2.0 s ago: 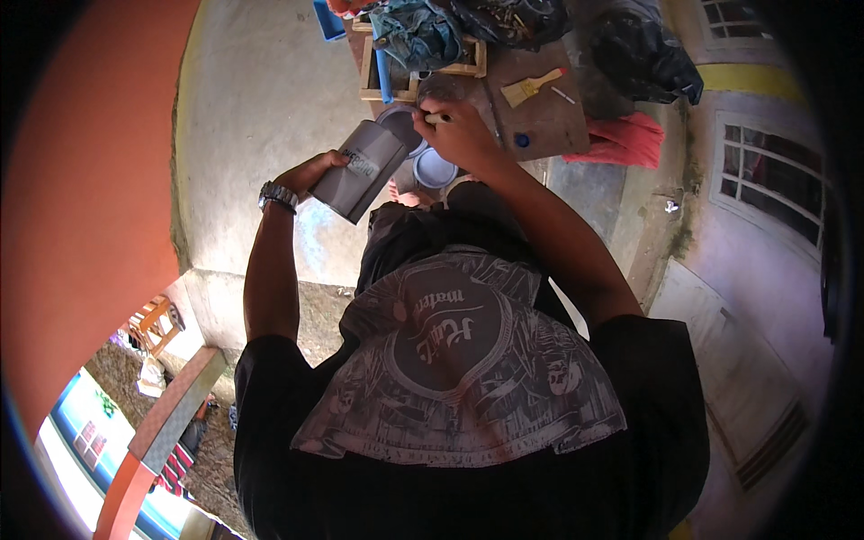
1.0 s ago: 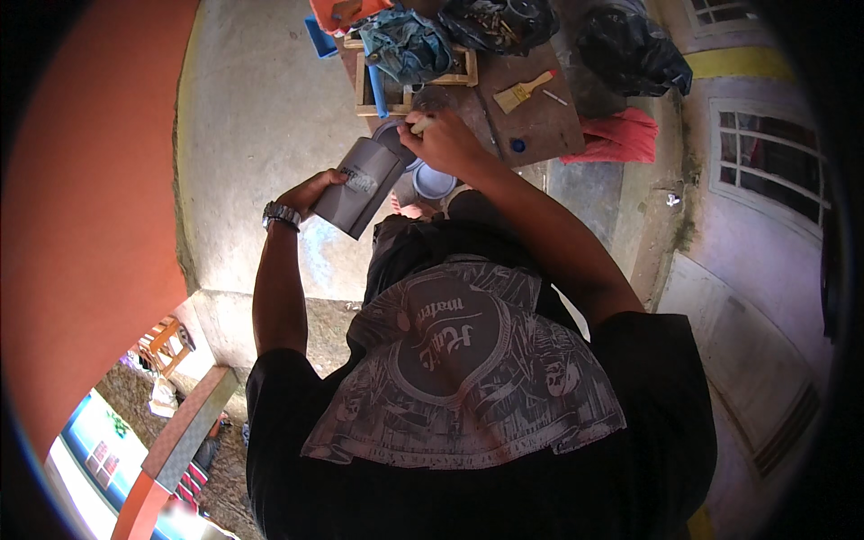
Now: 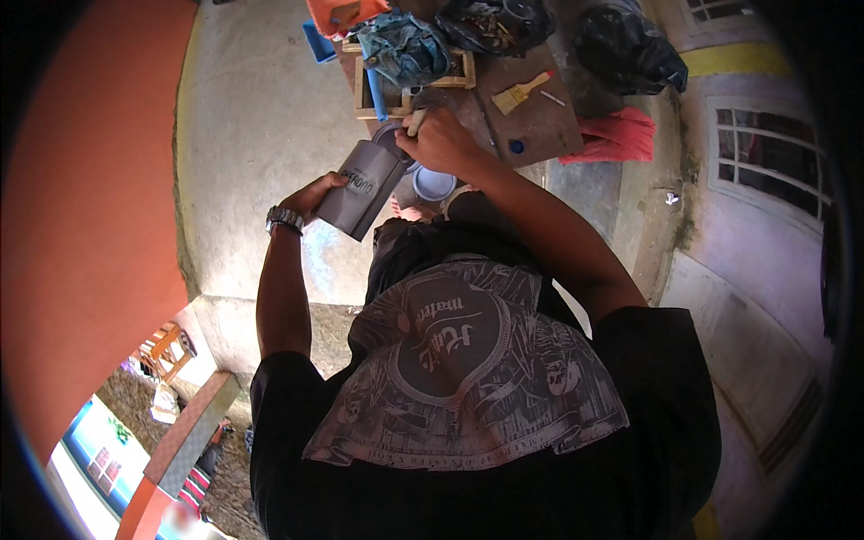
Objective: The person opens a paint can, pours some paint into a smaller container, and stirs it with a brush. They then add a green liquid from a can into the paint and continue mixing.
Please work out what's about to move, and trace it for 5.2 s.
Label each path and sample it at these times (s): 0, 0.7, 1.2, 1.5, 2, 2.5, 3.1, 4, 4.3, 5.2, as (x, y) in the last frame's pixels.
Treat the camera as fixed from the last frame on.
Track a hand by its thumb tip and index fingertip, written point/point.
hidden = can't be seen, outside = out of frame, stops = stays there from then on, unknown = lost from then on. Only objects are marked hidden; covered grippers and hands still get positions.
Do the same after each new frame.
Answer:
silver and green metal can: (359, 189) (358, 189) (355, 191) (349, 192) (355, 203) (371, 206) (369, 196) (351, 202) (353, 203) (367, 209)
left hand: (346, 177)/(351, 181) (345, 179)/(350, 183) (336, 178)/(345, 184) (325, 178)/(339, 183) (341, 205)/(350, 186) (363, 228)/(361, 182) (385, 234)/(348, 183) (376, 238)/(332, 195) (377, 237)/(331, 196) (371, 237)/(347, 191)

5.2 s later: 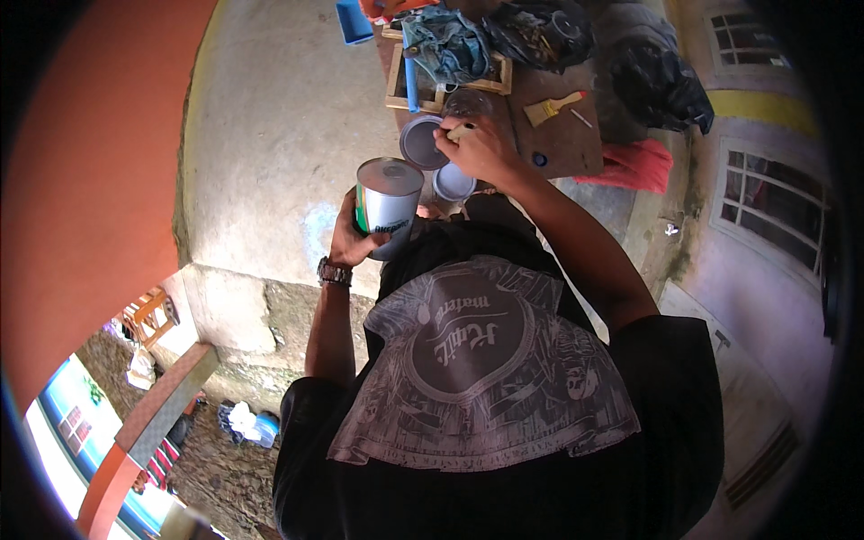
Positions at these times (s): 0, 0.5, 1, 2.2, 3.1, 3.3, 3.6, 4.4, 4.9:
silver and green metal can: (387, 207) (391, 191) (384, 188) (368, 188) (364, 191) (364, 191) (365, 193) (360, 181) (358, 175)
wooden stirring stick: (452, 135) (451, 133) (445, 124) (428, 118) (427, 115) (426, 111) (424, 111) (423, 113) (416, 118)
left hand: (389, 236)/(368, 183) (376, 186)/(387, 182) (372, 172)/(373, 179) (353, 170)/(356, 181) (348, 170)/(353, 181) (345, 173)/(352, 182) (345, 175)/(353, 184) (337, 165)/(350, 172) (336, 156)/(346, 164)
right hand: (434, 135)/(444, 133) (438, 131)/(446, 129) (433, 132)/(440, 125) (419, 124)/(429, 121) (420, 123)/(430, 123) (419, 122)/(429, 119) (417, 122)/(426, 116) (423, 126)/(430, 123) (420, 132)/(428, 124)

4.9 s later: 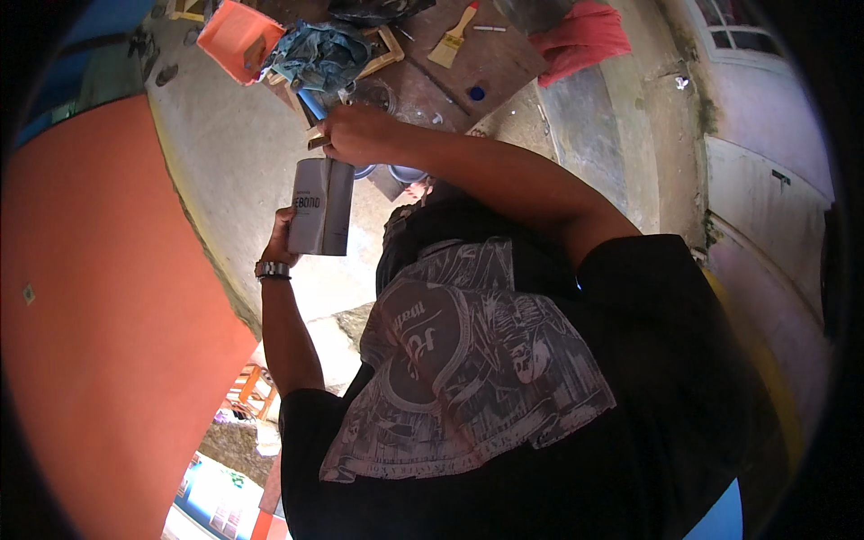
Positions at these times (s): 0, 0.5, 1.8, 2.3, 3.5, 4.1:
silver and green metal can: (321, 207) (348, 214) (337, 213) (335, 212) (335, 207) (350, 209)
wooden stirring stick: (320, 142) (341, 142) (328, 134) (328, 136) (335, 137) (404, 149)
left hand: (290, 206)/(310, 202) (343, 241)/(339, 195) (307, 216)/(328, 211) (306, 213)/(327, 209) (306, 211)/(326, 203) (360, 238)/(337, 190)
right hand: (330, 150)/(335, 138) (337, 150)/(345, 140) (330, 145)/(339, 136) (331, 145)/(339, 136) (337, 147)/(344, 137) (382, 152)/(385, 144)

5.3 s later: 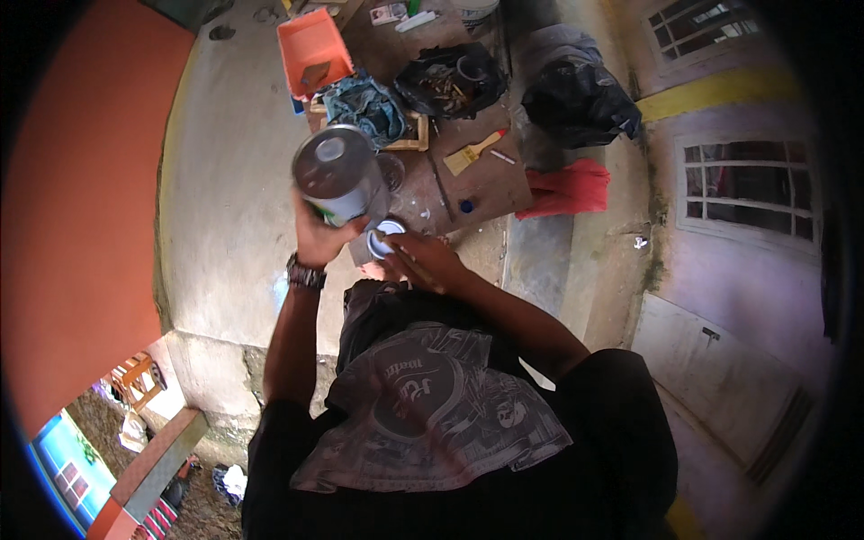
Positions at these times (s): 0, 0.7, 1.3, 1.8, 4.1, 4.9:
silver and green metal can: (342, 175) (519, 183) (502, 181) stops
wooden stirring stick: (397, 251) (389, 285) (394, 292) (394, 260) (370, 195) (365, 185)
yellow paintbrush with red tip: (474, 151) (474, 151) (475, 148) (462, 152) (343, 365) (342, 360)
left hand: (368, 224)/(320, 171) (495, 217)/(500, 157) (459, 190)/(467, 154) (451, 170)/(443, 153) (355, 361)/(363, 367) (353, 356)/(362, 363)
right hand: (391, 262)/(390, 244) (383, 277)/(386, 267) (385, 284)/(385, 270) (408, 289)/(399, 268) (356, 199)/(361, 193) (355, 186)/(361, 186)

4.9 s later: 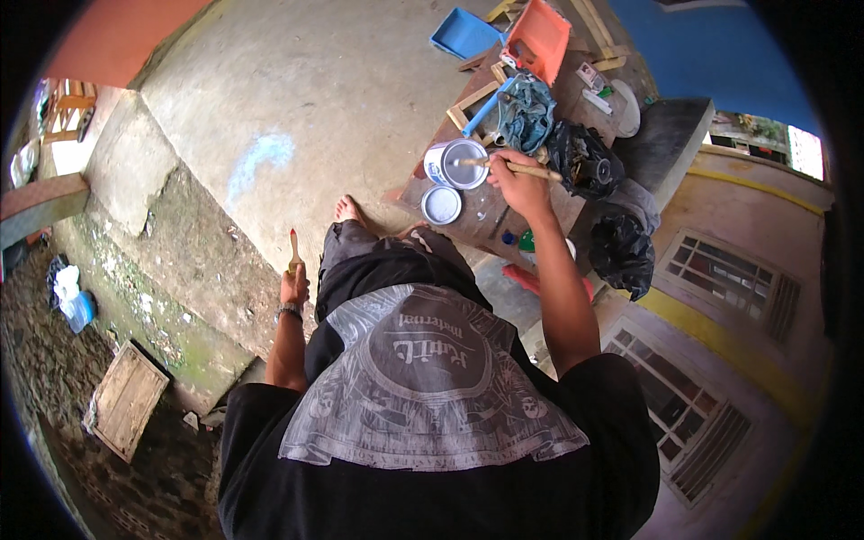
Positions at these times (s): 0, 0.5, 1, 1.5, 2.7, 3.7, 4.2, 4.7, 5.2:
wooden stirring stick: (502, 165) (504, 168) (499, 168) (509, 165) (508, 165) (507, 172) (505, 178) (530, 208) (527, 227)
yellow paintbrush with red tip: (294, 258) (291, 255) (295, 255) (295, 253) (297, 251) (297, 245) (293, 245) (304, 200) (355, 152)
left hand: (302, 262)/(300, 274) (298, 258)/(297, 270) (301, 259)/(299, 270) (302, 257)/(301, 269) (305, 256)/(303, 268) (308, 255)/(295, 263) (305, 251)/(291, 260) (303, 212)/(309, 212) (373, 154)/(365, 148)
right hand: (498, 158)/(496, 161) (495, 157)/(494, 161) (491, 161)/(491, 165) (499, 155)/(496, 160) (500, 155)/(496, 166) (495, 164)/(494, 170) (497, 168)/(497, 173) (542, 210)/(537, 207) (536, 233)/(532, 227)

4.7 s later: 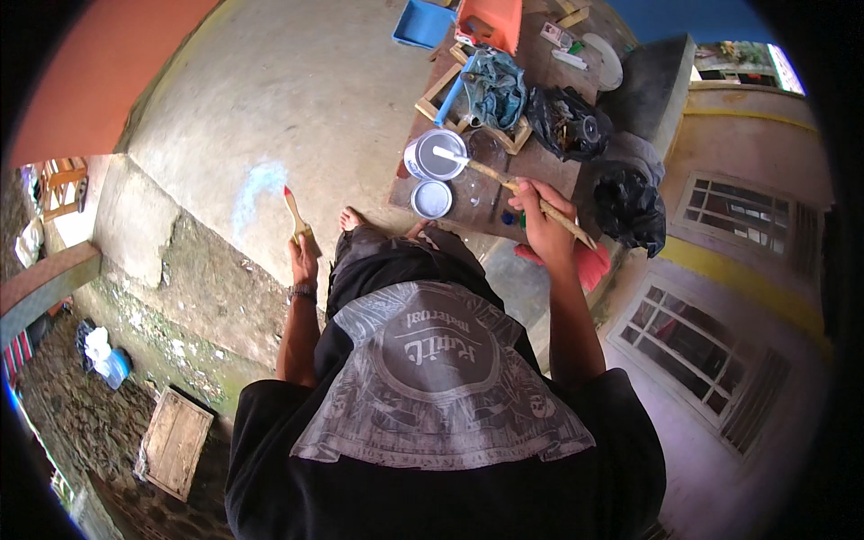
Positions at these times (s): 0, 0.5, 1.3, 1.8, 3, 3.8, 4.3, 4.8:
wooden stirring stick: (512, 186) (515, 206) (509, 226) (509, 225) (508, 221) (499, 215) (513, 217) (522, 216)
yellow paintbrush with red tip: (300, 223) (332, 168) (411, 157) (438, 160) (427, 156) (387, 145) (359, 153) (351, 160)
left hand: (301, 234)/(308, 233) (348, 166)/(341, 162) (425, 165)/(420, 154) (431, 166)/(444, 157) (431, 160)/(432, 149) (398, 150)/(389, 143) (370, 155)/(359, 151) (364, 162)/(353, 157)
right hand: (524, 185)/(520, 183) (525, 211)/(521, 204) (509, 226)/(512, 217) (509, 227)/(511, 215) (510, 224)/(511, 213) (501, 219)/(503, 208) (522, 224)/(521, 219) (540, 226)/(535, 217)

